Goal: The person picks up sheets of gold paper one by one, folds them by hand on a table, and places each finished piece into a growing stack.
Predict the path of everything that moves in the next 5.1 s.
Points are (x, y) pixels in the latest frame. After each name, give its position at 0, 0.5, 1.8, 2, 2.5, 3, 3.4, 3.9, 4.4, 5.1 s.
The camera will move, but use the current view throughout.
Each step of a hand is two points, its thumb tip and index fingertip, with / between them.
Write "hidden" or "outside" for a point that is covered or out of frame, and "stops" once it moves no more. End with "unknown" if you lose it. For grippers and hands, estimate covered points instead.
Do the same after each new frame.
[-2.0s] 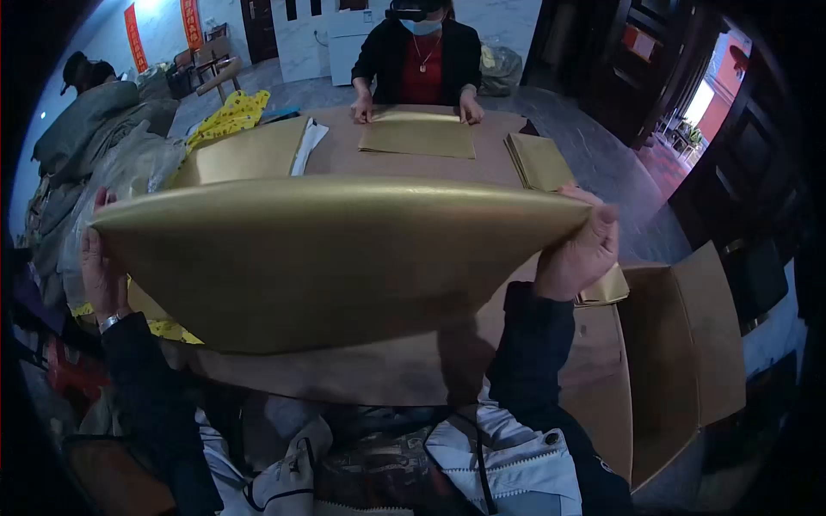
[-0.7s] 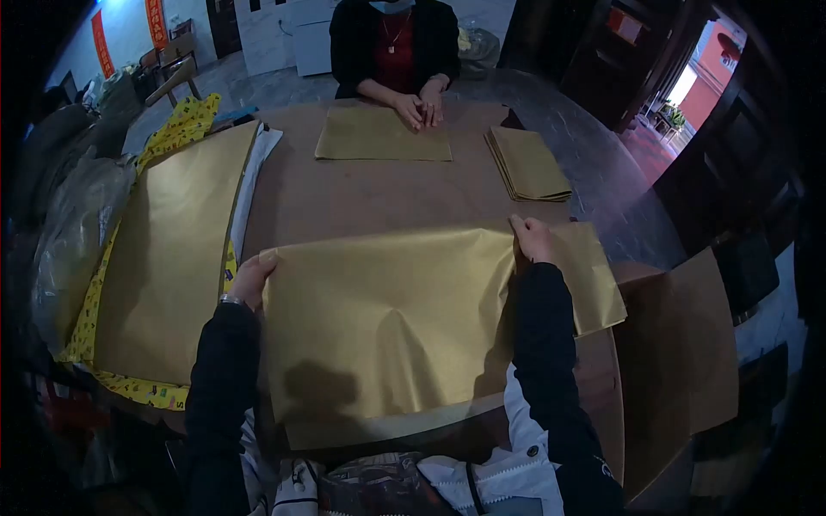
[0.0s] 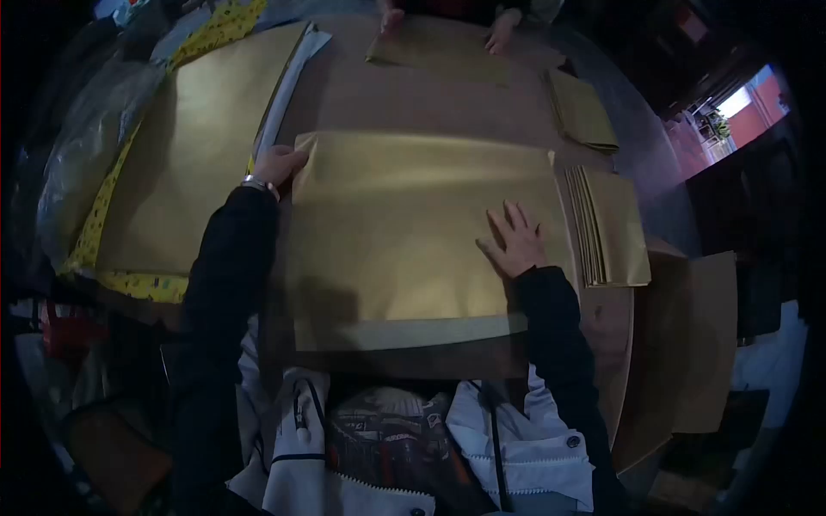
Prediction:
gold paper sheet: (416, 226) (408, 233) (456, 248) (455, 248) (454, 249) (456, 251) (452, 251) (443, 252) (406, 257) (389, 266)
left hand: (302, 152)/(302, 160) (299, 216)/(301, 221) (300, 239)/(306, 236) (303, 241)/(310, 238) (301, 241)/(306, 239) (300, 243)/(306, 239) (296, 241)/(301, 238) (304, 246)/(306, 243) (302, 266)/(290, 238) (291, 268)/(287, 254)
right hand: (481, 244)/(494, 213) (475, 246)/(487, 213) (449, 343)/(459, 306) (448, 343)/(458, 308) (448, 344)/(456, 310) stops

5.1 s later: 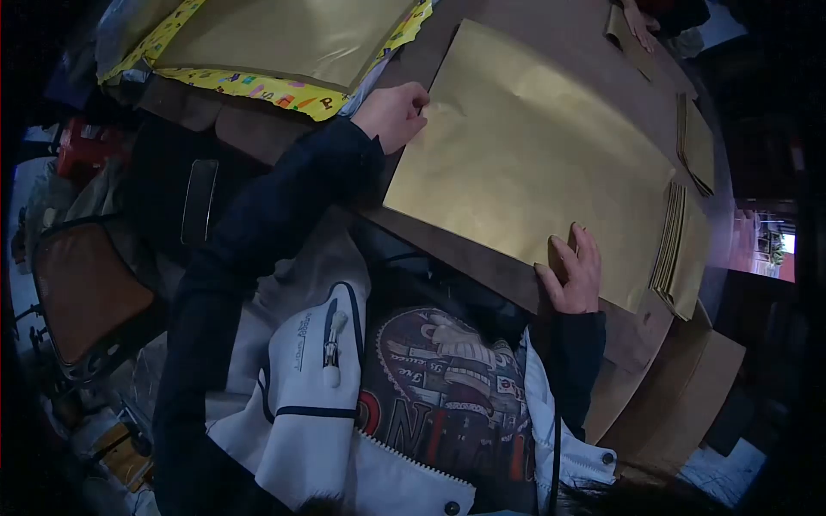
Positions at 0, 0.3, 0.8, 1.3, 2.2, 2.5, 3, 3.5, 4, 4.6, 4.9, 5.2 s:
gold paper sheet: (529, 165) (538, 168) (547, 173) (555, 171) (568, 168) (559, 168) (584, 173) (553, 172) (570, 152) (559, 164) (553, 174) (552, 165)
left hand: (420, 117)/(419, 103) (422, 119)/(421, 106) (424, 120)/(423, 111) (452, 156)/(452, 146) (462, 207)/(477, 190) (533, 120)/(543, 95) (579, 143)/(589, 114) (470, 53)/(470, 23) (486, 68)/(492, 42) (509, 79)/(515, 52) (634, 159)/(636, 135) (592, 117)/(592, 87)

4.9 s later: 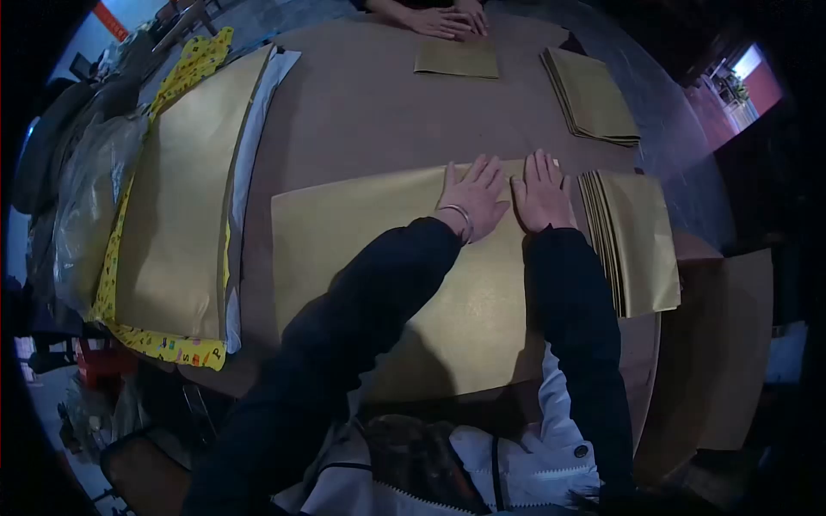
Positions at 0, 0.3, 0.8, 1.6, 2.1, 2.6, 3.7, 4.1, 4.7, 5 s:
gold paper sheet: (426, 284) (419, 277) (434, 275) (412, 273) (409, 287) (430, 305) (427, 364) (423, 379) (427, 339) (435, 315)
left hand: (504, 204)/(497, 169) (428, 203)/(415, 163) (328, 213)/(312, 178) (308, 186)/(290, 193) (296, 348)/(307, 341) (289, 352)/(305, 345) (292, 381)/(303, 353) (302, 352)/(297, 311) (308, 340)/(307, 342) (320, 362)/(318, 322)
right hand: (517, 179)/(533, 155) (517, 178)/(535, 155) (343, 217)/(355, 179) (533, 181)/(556, 162) (527, 191)/(550, 168) (379, 424)/(372, 385) (498, 430)/(495, 416) (511, 417)/(512, 401) (541, 363)/(545, 352) (541, 341)/(548, 350)

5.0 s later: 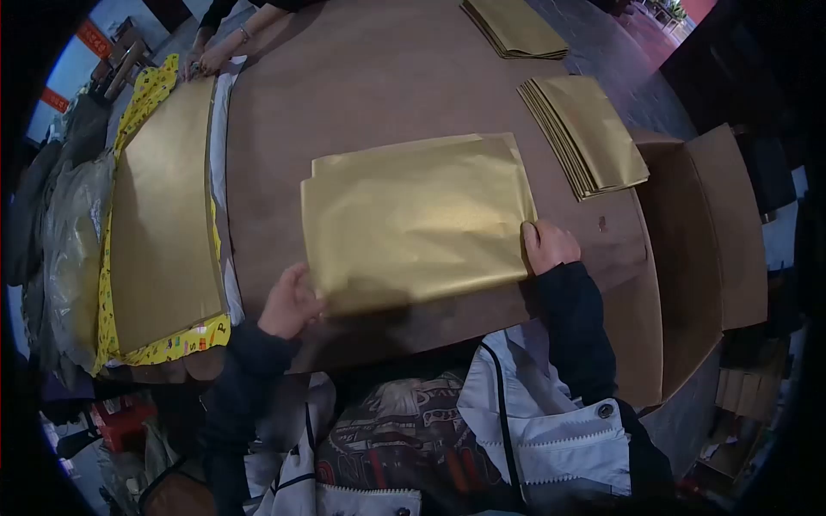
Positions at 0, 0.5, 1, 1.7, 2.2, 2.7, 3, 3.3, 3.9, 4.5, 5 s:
gold paper sheet: (418, 222) (416, 216) (415, 215) (419, 216) (420, 215) (412, 214) (409, 215) (405, 212) (399, 212) (403, 213) (426, 220)
left hand: (322, 302)/(312, 266) (325, 280)/(318, 258) (309, 171)/(308, 160) (310, 169)/(310, 161) (309, 170)/(308, 163) (312, 168)/(308, 161) (309, 170)/(305, 160) (304, 167)/(310, 161) (303, 169)/(305, 163) (350, 207)/(340, 170) (349, 205)/(339, 169)
right hand: (525, 224)/(536, 236) (529, 218)/(539, 233) (530, 220)/(539, 233) (529, 219)/(538, 231) (530, 221)/(543, 214) (475, 246)/(468, 219) (461, 254)/(455, 228) (462, 254)/(454, 230) (462, 253)/(452, 229) (441, 263)/(440, 233) (486, 302)/(503, 256)

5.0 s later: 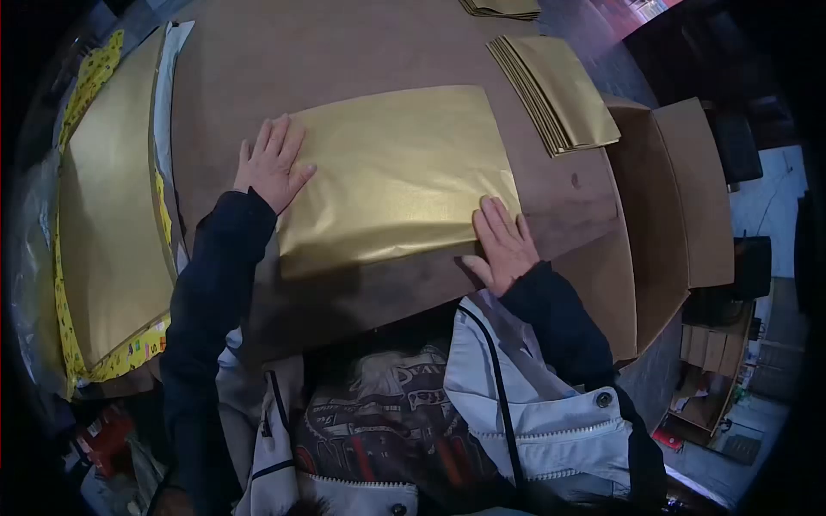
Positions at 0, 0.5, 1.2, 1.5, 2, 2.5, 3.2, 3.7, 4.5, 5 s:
gold paper sheet: (398, 177) (379, 173) (375, 183) (368, 182) (369, 179) (366, 178) (377, 184) (389, 183) (398, 174) (362, 235)
left hand: (309, 165)/(298, 126) (434, 246)/(426, 199) (301, 263)/(293, 226) (285, 292)/(291, 283) (288, 289)/(289, 275) (294, 284)/(297, 290) (330, 253)/(319, 214) (305, 266)/(295, 226) (308, 282)/(310, 261) (251, 238)/(212, 193)
right hand: (466, 261)/(480, 213) (477, 258)/(490, 213) (364, 288)/(358, 233) unknown

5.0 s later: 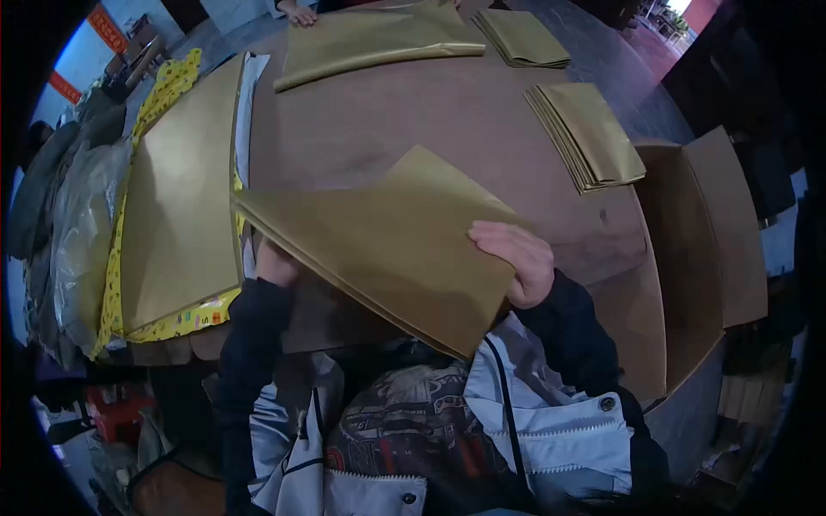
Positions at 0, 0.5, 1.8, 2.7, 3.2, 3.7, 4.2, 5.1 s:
gold paper sheet: (407, 245) (443, 118) (409, 166) (412, 250) (410, 227) (409, 230) stops
left hand: (313, 243)/(284, 201) (331, 191)/(338, 175) (264, 150)/(274, 140) (347, 296)/(350, 282) (347, 275)/(339, 251) (345, 256)/(336, 232) (343, 250)/(341, 229) (332, 208)/(329, 190)
right hand: (487, 262)/(479, 242) (549, 177)/(545, 158) (533, 141)/(523, 114) (502, 278)/(498, 269) (493, 250)/(488, 240) (493, 259)/(488, 252) (490, 246)/(487, 239) (490, 243)/(486, 237)

